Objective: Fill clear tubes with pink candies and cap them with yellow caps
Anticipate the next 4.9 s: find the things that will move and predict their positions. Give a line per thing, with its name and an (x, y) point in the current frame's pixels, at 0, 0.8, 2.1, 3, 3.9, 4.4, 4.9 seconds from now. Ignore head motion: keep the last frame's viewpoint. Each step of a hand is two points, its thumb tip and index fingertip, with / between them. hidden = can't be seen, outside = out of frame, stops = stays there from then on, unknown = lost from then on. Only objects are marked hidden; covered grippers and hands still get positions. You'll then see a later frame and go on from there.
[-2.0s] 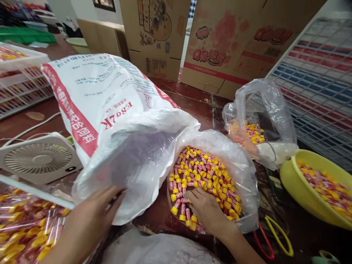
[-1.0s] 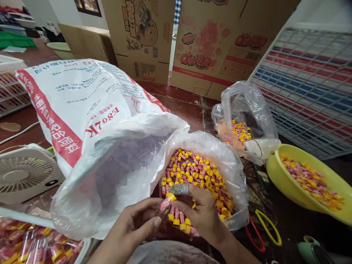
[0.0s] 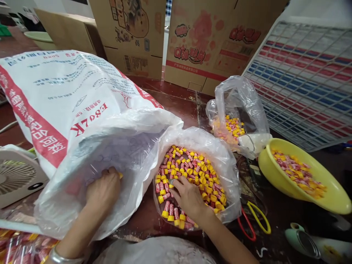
pink candy with yellow cap: (119, 176) (142, 219) (123, 204) (128, 254) (129, 220) hidden hidden
clear plastic tube: (148, 216) (137, 224) hidden hidden hidden hidden hidden
pink candy with yellow cap: hidden (164, 196) (127, 195) (141, 242) (141, 210) hidden hidden
pink candy with yellow cap: hidden hidden hidden (167, 189) (161, 208) hidden hidden
left hand: (117, 176)/(113, 177) (160, 222)/(162, 212) (122, 200)/(130, 196) (147, 234)/(158, 217) (155, 213)/(155, 202) unknown
right hand: (173, 191)/(172, 188) (168, 195)/(165, 191) (168, 198)/(170, 187) (169, 183)/(170, 179) (144, 247)/(157, 198) (172, 220)/(171, 218) (181, 191)/(175, 194)

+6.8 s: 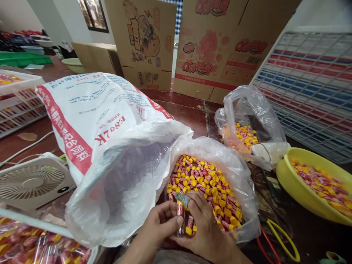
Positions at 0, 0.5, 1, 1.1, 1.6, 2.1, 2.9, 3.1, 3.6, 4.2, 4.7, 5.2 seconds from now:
pink candy with yellow cap: (180, 209) (159, 195) (142, 184) (148, 199) (161, 210) (157, 202) (141, 198) (145, 212) (153, 224) (149, 222) hidden hidden
pink candy with yellow cap: hidden hidden (190, 196) (188, 197) (181, 205) (167, 200) (150, 191) (155, 204) (164, 219) (160, 214) hidden hidden
clear plastic tube: hidden hidden hidden (162, 197) (179, 217) (163, 207) hidden hidden hidden hidden hidden hidden
clear plastic tube: hidden hidden hidden hidden hidden hidden hidden (161, 206) (166, 227) (169, 236) hidden hidden
pink candy with yellow cap: hidden hidden hidden hidden hidden hidden hidden hidden (177, 216) (169, 218) hidden hidden
left hand: (188, 219)/(185, 217) (134, 165)/(141, 165) (154, 184)/(154, 181) (165, 199)/(166, 194) (184, 211)/(184, 213) (174, 207)/(170, 208) (156, 195)/(154, 192) (164, 212)/(161, 207) (176, 228)/(172, 227) (174, 225)/(171, 220) unknown
right hand: (170, 229)/(177, 206) (204, 196)/(203, 200) (189, 198)/(191, 201) (193, 194)/(192, 194) (183, 206)/(180, 202) (167, 242)/(174, 195) (191, 209)/(195, 202) (178, 205)/(180, 200) (183, 215)/(188, 213) (158, 255)/(164, 212) (198, 235)/(196, 225) (191, 209)/(185, 208)

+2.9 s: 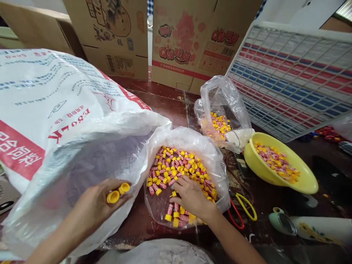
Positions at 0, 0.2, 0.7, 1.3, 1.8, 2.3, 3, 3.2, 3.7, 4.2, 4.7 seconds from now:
pink candy with yellow cap: (113, 197) (119, 211) (128, 222) (121, 221) hidden hidden hidden hidden hidden hidden hidden
pink candy with yellow cap: (124, 188) (130, 201) (140, 214) (134, 211) hidden hidden hidden hidden hidden hidden hidden
clear plastic tube: hidden (138, 201) (143, 222) (144, 230) hidden hidden hidden hidden hidden hidden hidden
pink candy with yellow cap: hidden hidden (152, 209) (144, 212) hidden hidden hidden hidden hidden hidden hidden
pink candy with yellow cap: hidden hidden hidden hidden hidden hidden (158, 200) (152, 204) (144, 205) (131, 212) (115, 220)
clear plastic tube: hidden hidden hidden hidden hidden hidden (152, 216) (151, 218) (144, 214) hidden hidden
left hand: (131, 192)/(130, 188) (141, 207)/(138, 203) (153, 220)/(150, 220) (147, 218)/(147, 213) unknown
right hand: (171, 198)/(175, 191) (158, 196)/(160, 192) (158, 206)/(164, 203) (133, 251)/(138, 207) (178, 220)/(176, 212) (171, 198)/(165, 199) (159, 198)/(160, 190) (146, 235)/(150, 202) (138, 248)/(144, 198) (169, 206)/(165, 207) (168, 183)/(170, 182)

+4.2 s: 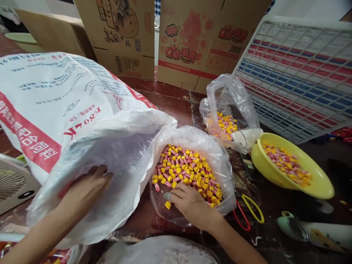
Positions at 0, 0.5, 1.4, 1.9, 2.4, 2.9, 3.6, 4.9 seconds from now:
pink candy with yellow cap: (138, 205) (124, 212) (139, 206) (127, 191) (120, 181) (107, 189) (109, 213) (102, 191)
clear plastic tube: hidden (153, 196) (151, 208) hidden hidden hidden hidden hidden
pink candy with yellow cap: hidden (170, 183) (151, 198) hidden hidden hidden (120, 200) (109, 184)
pink candy with yellow cap: hidden hidden hidden hidden hidden hidden (170, 187) (112, 181)
left hand: (103, 181)/(112, 181) (149, 204)/(151, 195) (155, 199)/(158, 180) (106, 179)/(111, 177) (117, 179)/(115, 181) (114, 184)/(110, 179) (128, 201)/(133, 195) (109, 191)/(111, 185)
right hand: (174, 203)/(170, 203) (174, 181)/(175, 179) (151, 230)/(154, 190) (210, 196)/(206, 186) (191, 183)/(187, 176) (186, 180)/(187, 175) (170, 177)/(171, 174) (179, 192)/(181, 182)

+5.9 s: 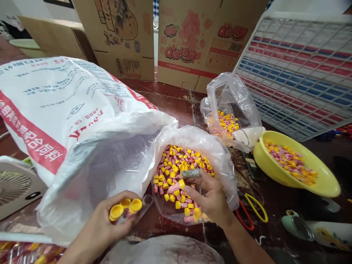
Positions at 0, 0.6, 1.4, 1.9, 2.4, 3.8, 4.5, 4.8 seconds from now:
pink candy with yellow cap: (116, 213) (129, 212) hidden hidden hidden hidden hidden hidden
pink candy with yellow cap: (125, 204) (136, 207) hidden hidden hidden hidden hidden hidden
clear plastic tube: (131, 213) (143, 212) hidden hidden hidden hidden hidden hidden
pink candy with yellow cap: (135, 207) (144, 203) hidden hidden hidden hidden hidden hidden
clear plastic tube: (142, 208) (153, 216) hidden hidden hidden hidden hidden hidden
pink candy with yellow cap: (176, 187) (154, 203) hidden hidden hidden hidden hidden hidden
pink candy with yellow cap: hidden hidden hidden hidden (165, 186) (125, 186) (147, 205) (145, 200)
clear plastic tube: hidden hidden hidden hidden (132, 196) hidden (146, 211) (142, 206)
pink candy with yellow cap: hidden hidden hidden hidden hidden hidden (163, 196) (153, 194)
left hand: (140, 213)/(138, 207) (156, 214)/(156, 202) unknown
right hand: (184, 185)/(185, 183) (145, 229)/(150, 194) (191, 181)/(191, 183) (181, 192)/(179, 193) (169, 186)/(169, 182) (182, 182)/(182, 183) (153, 222)/(159, 194) (155, 228)/(159, 187)

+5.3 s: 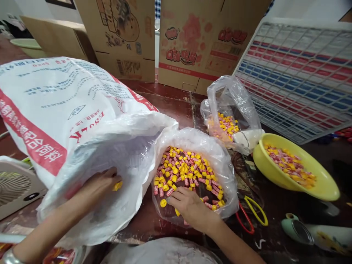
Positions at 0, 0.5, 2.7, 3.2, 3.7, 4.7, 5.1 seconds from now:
pink candy with yellow cap: (118, 186) (132, 206) hidden hidden hidden hidden hidden
clear plastic tube: hidden hidden hidden hidden hidden (114, 173) (157, 205)
pink candy with yellow cap: hidden hidden hidden hidden hidden (181, 180) (160, 187)
left hand: (111, 186)/(120, 186) (155, 212)/(151, 219) unknown
right hand: (178, 209)/(171, 208) (172, 186)/(171, 185) (193, 181)/(192, 179) (189, 186)/(194, 187) (188, 187)/(193, 189) (181, 181)/(184, 181) (163, 186)/(163, 181)

